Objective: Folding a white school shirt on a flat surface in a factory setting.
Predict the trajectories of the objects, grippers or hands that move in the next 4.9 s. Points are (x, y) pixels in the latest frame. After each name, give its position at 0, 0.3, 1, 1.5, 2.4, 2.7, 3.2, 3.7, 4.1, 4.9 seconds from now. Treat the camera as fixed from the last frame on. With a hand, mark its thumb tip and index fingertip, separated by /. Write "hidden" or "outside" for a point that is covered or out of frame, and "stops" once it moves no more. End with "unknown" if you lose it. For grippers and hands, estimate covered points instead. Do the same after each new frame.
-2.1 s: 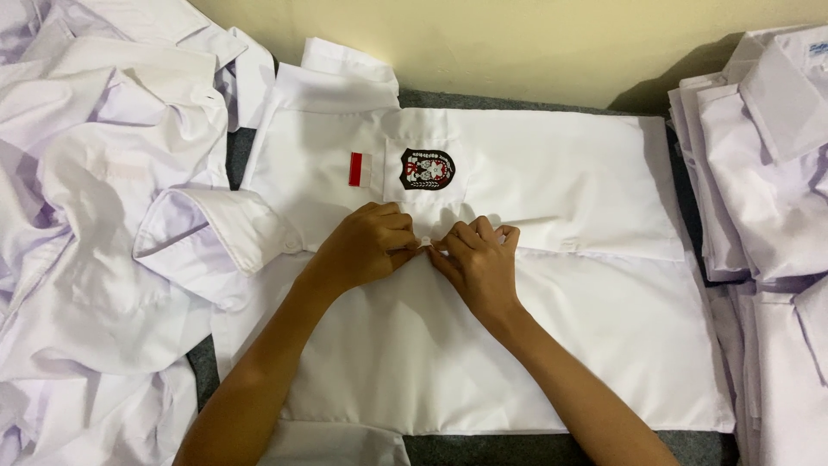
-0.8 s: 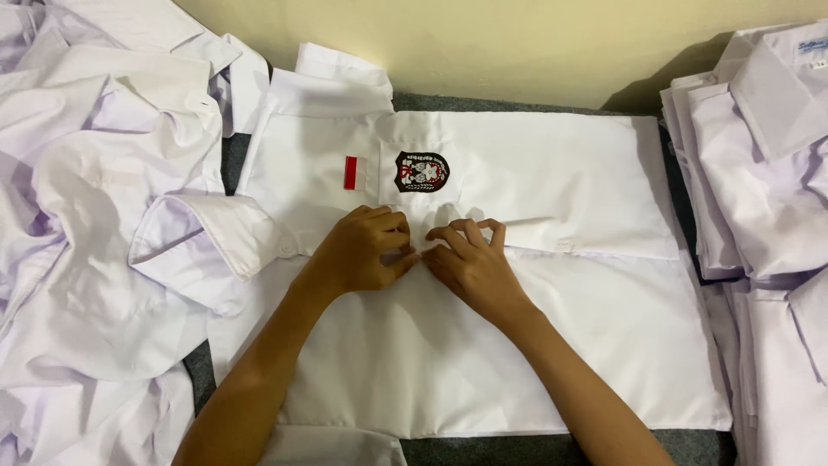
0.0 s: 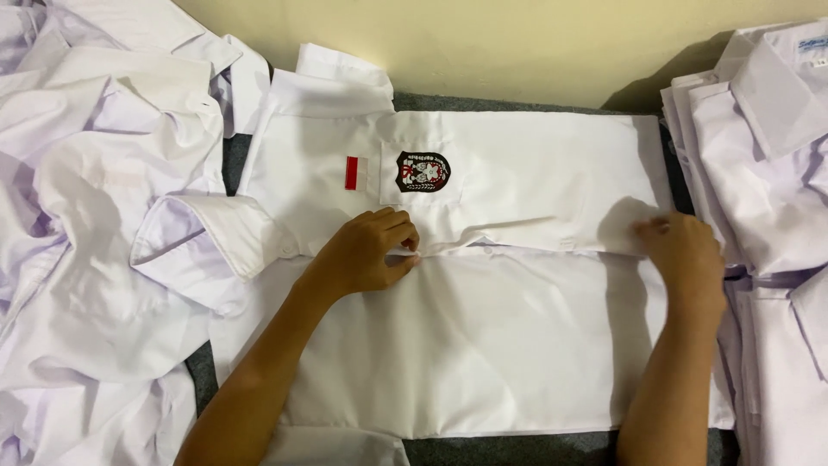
right hand: (640, 227)/(648, 235) (658, 235)/(656, 257) (682, 225)/(679, 223) (650, 229)/(681, 221) (664, 256)/(652, 242) (542, 252)/(539, 223) (499, 253)/(502, 249) (490, 264)/(499, 250) (492, 250)/(496, 246) (488, 260)/(498, 245)

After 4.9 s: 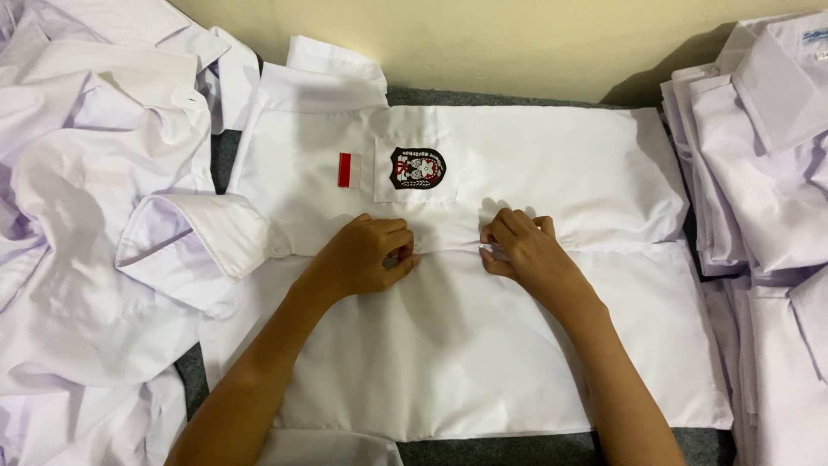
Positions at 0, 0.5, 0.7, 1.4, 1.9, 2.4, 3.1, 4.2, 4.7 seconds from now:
right hand: (484, 258)/(495, 243) (491, 259)/(497, 248) (490, 256)/(495, 249) (490, 250)/(493, 240) (483, 244)/(490, 248) (482, 244)/(493, 252) (486, 245)/(489, 241) (493, 250)/(495, 239) (504, 243)/(513, 229)

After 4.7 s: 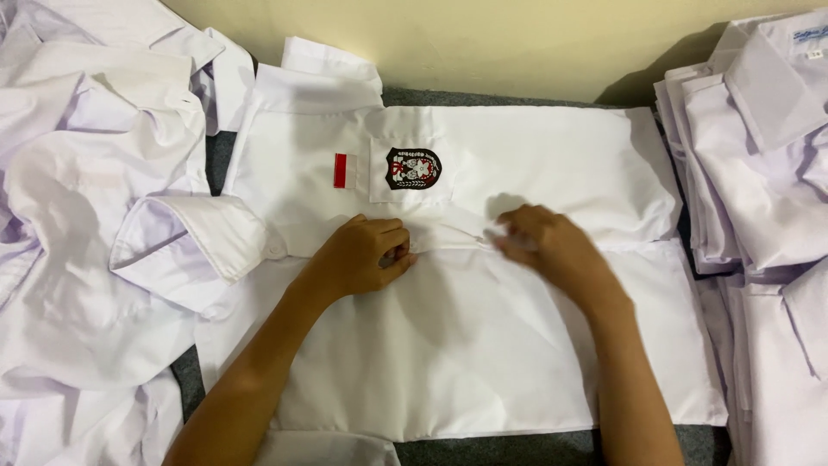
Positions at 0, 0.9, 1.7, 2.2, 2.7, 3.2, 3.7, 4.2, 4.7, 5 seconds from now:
left hand: (411, 259)/(394, 260) (411, 254)/(391, 256) (408, 255)/(391, 256) (409, 258)/(392, 259) (423, 258)/(394, 261) (461, 235)/(422, 255) (568, 242)/(557, 235) (576, 250)/(568, 240) (580, 242)/(572, 237) (574, 237)/(570, 232)
right hand: (499, 241)/(508, 228) (686, 212)/(698, 204) (670, 248)/(678, 252) (631, 215)/(621, 190) (599, 244)/(589, 239) (605, 245)/(598, 239) (590, 240)/(588, 236) (590, 236)/(591, 238) (592, 246)/(591, 242) (574, 258)/(577, 247)

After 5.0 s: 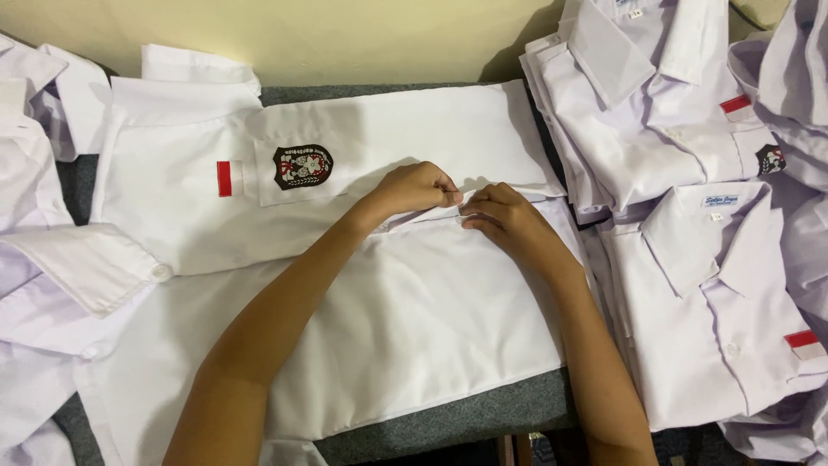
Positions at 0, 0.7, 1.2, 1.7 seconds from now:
right hand: (464, 226)/(465, 215) (466, 218)/(467, 215) (468, 217)/(472, 215) (467, 215)/(475, 199)

